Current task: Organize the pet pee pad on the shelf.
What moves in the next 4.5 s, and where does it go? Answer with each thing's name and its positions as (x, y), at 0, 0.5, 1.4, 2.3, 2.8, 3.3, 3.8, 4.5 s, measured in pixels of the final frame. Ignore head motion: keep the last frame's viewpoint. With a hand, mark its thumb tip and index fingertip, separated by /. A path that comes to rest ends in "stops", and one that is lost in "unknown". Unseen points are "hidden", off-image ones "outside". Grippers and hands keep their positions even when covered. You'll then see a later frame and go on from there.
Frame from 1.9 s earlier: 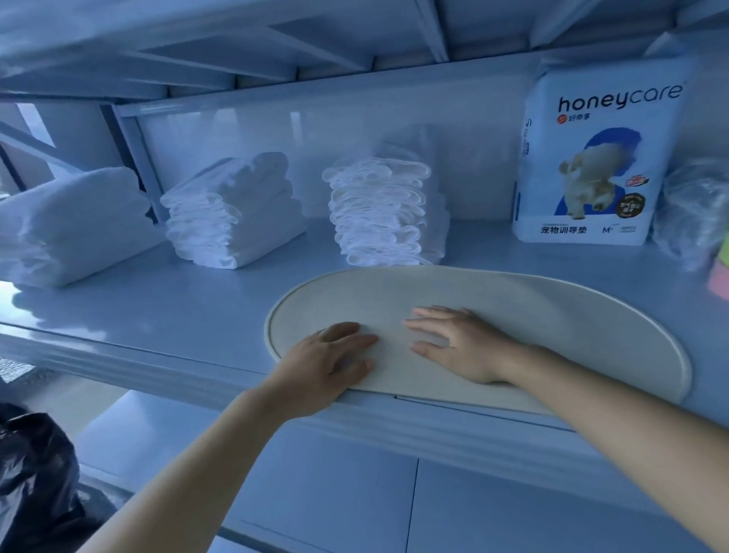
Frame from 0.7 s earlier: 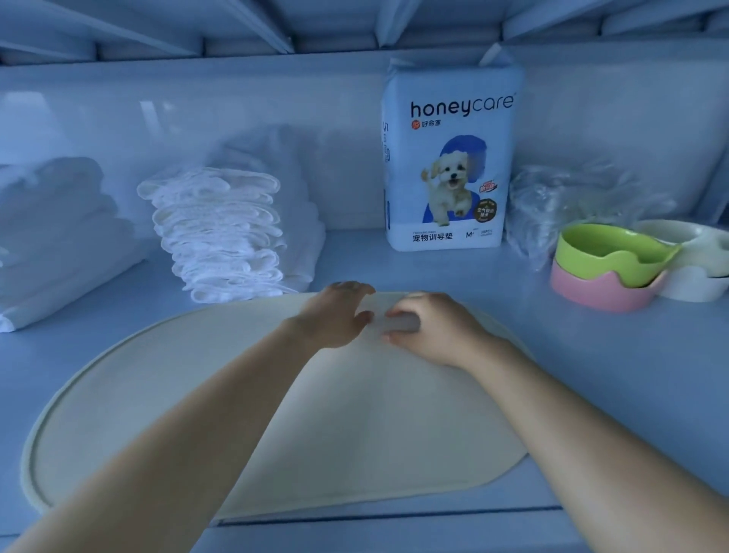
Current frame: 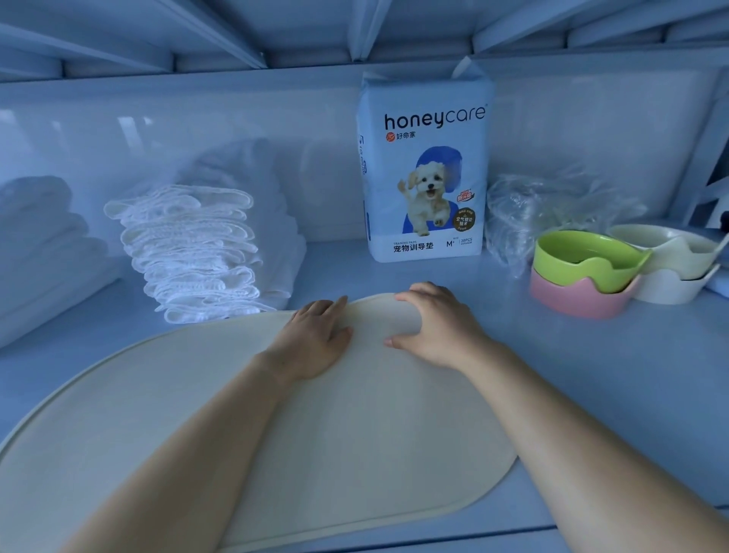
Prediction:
beige oval pet pad: (262, 424) (264, 418) (217, 500) (234, 498) (296, 506) hidden hidden outside
left hand: (350, 325)/(343, 292) (347, 321)/(344, 287) (291, 371)/(299, 361) (342, 349)/(340, 342) (335, 353)/(330, 340) (168, 447)/(170, 442) (41, 507)/(37, 457) (86, 451)/(121, 399)
right hand: (381, 337)/(393, 291) (381, 337)/(399, 275) (351, 379)/(344, 345) (405, 365)/(386, 323) (409, 372)/(382, 335) (283, 501)/(289, 388) (224, 441)/(222, 386) (156, 512)/(204, 463)

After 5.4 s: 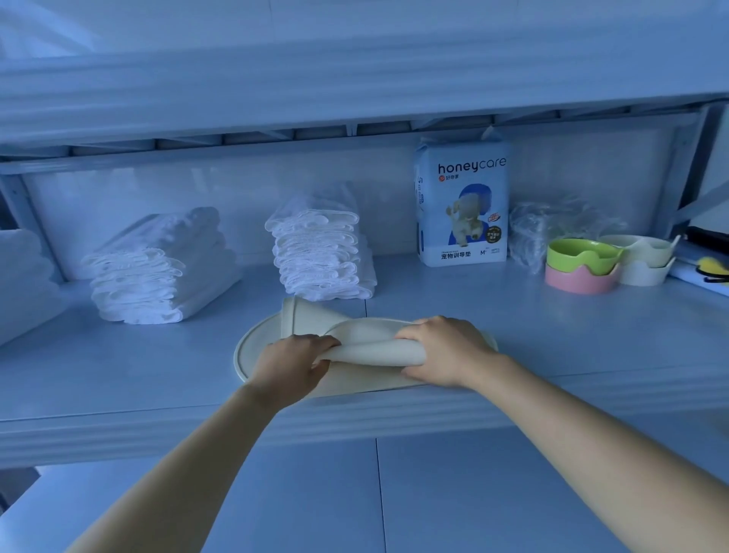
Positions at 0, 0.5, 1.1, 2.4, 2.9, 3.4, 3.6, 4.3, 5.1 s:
beige oval pet pad: (359, 350) (365, 349) (445, 314) (494, 344) (482, 340) (475, 334) (477, 332) (478, 322) (490, 328)
left hand: (327, 354)/(342, 336) (324, 371)/(345, 336) (420, 271)/(438, 263) (440, 384)/(457, 362) (466, 348)/(447, 376) (464, 334)/(457, 330) (480, 351)/(465, 356) (477, 347)/(473, 333) (481, 340)/(462, 324)
right hand: (404, 370)/(395, 346) (437, 346)/(408, 339) (508, 262)/(486, 256) (550, 378)/(525, 359) (531, 379)/(515, 340) (505, 354)/(497, 327) (504, 349)/(499, 322) (502, 334)/(491, 324) (540, 321)/(537, 318)

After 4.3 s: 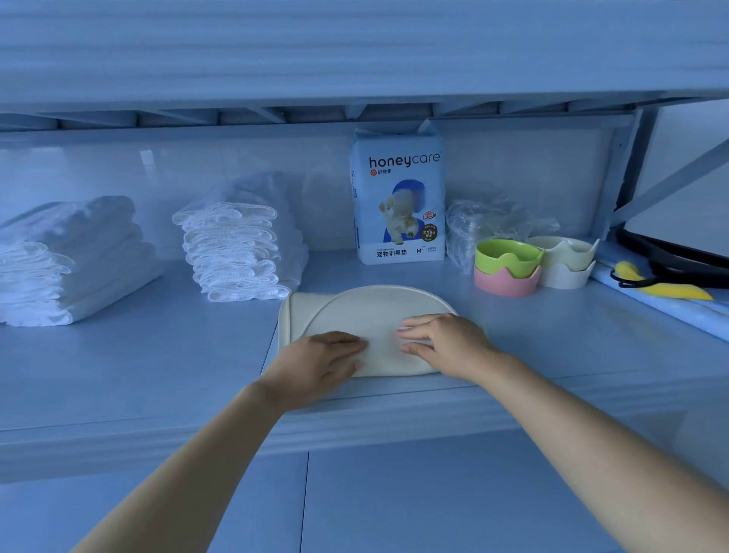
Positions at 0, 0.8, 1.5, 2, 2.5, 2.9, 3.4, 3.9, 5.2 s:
beige oval pet pad: (374, 331) (373, 340) (382, 327) (389, 269) (391, 287) (385, 294) (384, 291) (383, 293) (400, 300)
left hand: (358, 360)/(370, 341) (353, 355)/(348, 334) (325, 320)/(335, 299) (341, 236)/(359, 213) (366, 244)/(364, 231) (349, 275)/(349, 252) (347, 294)/(348, 286) (356, 285)/(354, 278) (359, 275)/(341, 249)
right hand: (400, 343)/(393, 331) (426, 332)/(426, 328) (430, 292)/(430, 285) (433, 214)/(431, 206) (426, 238)/(421, 228) (423, 244)/(423, 241) (421, 291)/(418, 286) (422, 287)/(416, 277) (401, 266)/(407, 237)

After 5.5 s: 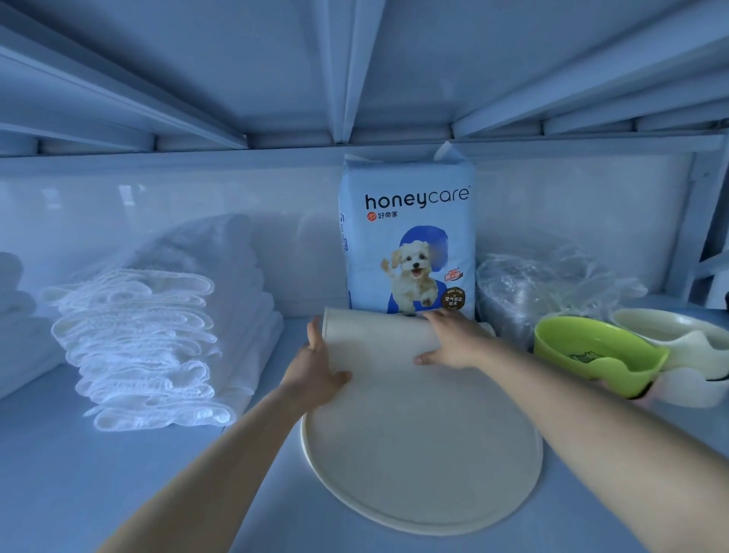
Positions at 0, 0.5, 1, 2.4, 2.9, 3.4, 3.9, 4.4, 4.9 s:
beige oval pet pad: (416, 416) (421, 420) (424, 428) outside outside (437, 432) (417, 419) (418, 425) (434, 420)
left hand: (347, 372)/(317, 315) (343, 365)/(334, 310) (344, 341)/(345, 311) (295, 450)/(292, 423) (308, 418)/(288, 327) (412, 404)/(414, 361) (406, 426)/(407, 394) (381, 419)/(368, 381) (396, 404)/(392, 377)
right hand: (410, 362)/(419, 309) (409, 351)/(418, 309) (408, 353)/(408, 298) (494, 404)/(489, 370) (489, 391)/(509, 343) (434, 352)/(431, 323) (412, 352)/(409, 321) (432, 387)/(435, 354) (454, 392)/(456, 355)

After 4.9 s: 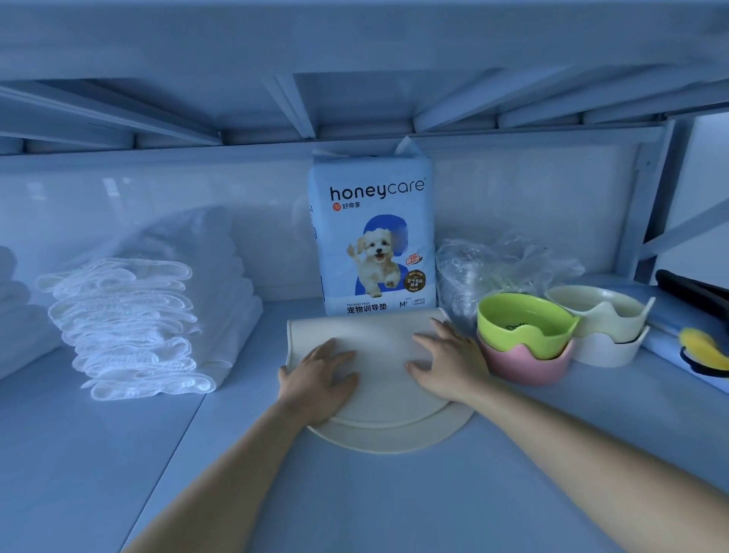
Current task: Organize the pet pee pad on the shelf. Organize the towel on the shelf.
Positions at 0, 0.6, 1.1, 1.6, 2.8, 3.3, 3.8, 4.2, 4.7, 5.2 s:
beige oval pet pad: (378, 379) (384, 372) (390, 369) (389, 373) (198, 440) hidden hidden hidden hidden hidden
left hand: (355, 371)/(354, 349) (398, 407)/(397, 370) (406, 428)/(396, 376) (408, 401)/(393, 399) outside outside outside outside outside outside
right hand: (405, 360)/(411, 329) (390, 397)/(385, 369) (409, 415)/(400, 372) (405, 398)/(401, 380) outside outside outside outside outside outside

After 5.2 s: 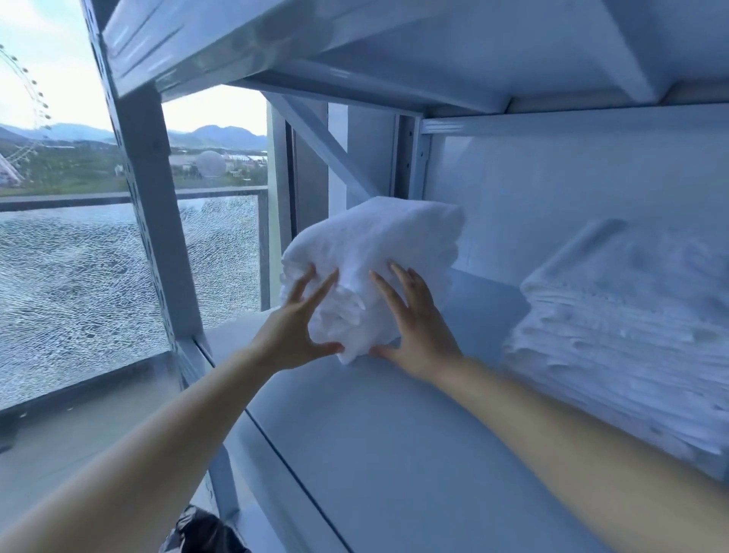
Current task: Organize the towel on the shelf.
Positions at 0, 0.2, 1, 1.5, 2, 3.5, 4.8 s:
stack of thick white towels: (370, 271) (387, 267) (408, 262) (422, 252) (427, 248) stops
stack of folded white towels: (627, 336) (627, 336) (627, 336) (627, 336) (627, 336) (558, 302) (526, 279)
left hand: (340, 351)/(335, 269) (362, 342)/(360, 264) (391, 333)/(403, 266) (408, 298)/(429, 252) (440, 288)/(449, 233) (489, 344)/(542, 280) (439, 309)/(466, 259)
right hand: (361, 349)/(375, 271) (375, 339)/(396, 266) (422, 311)/(434, 262) (450, 304)/(460, 253) (489, 270)/(493, 221) (566, 379)/(593, 282) (546, 345)/(550, 271)

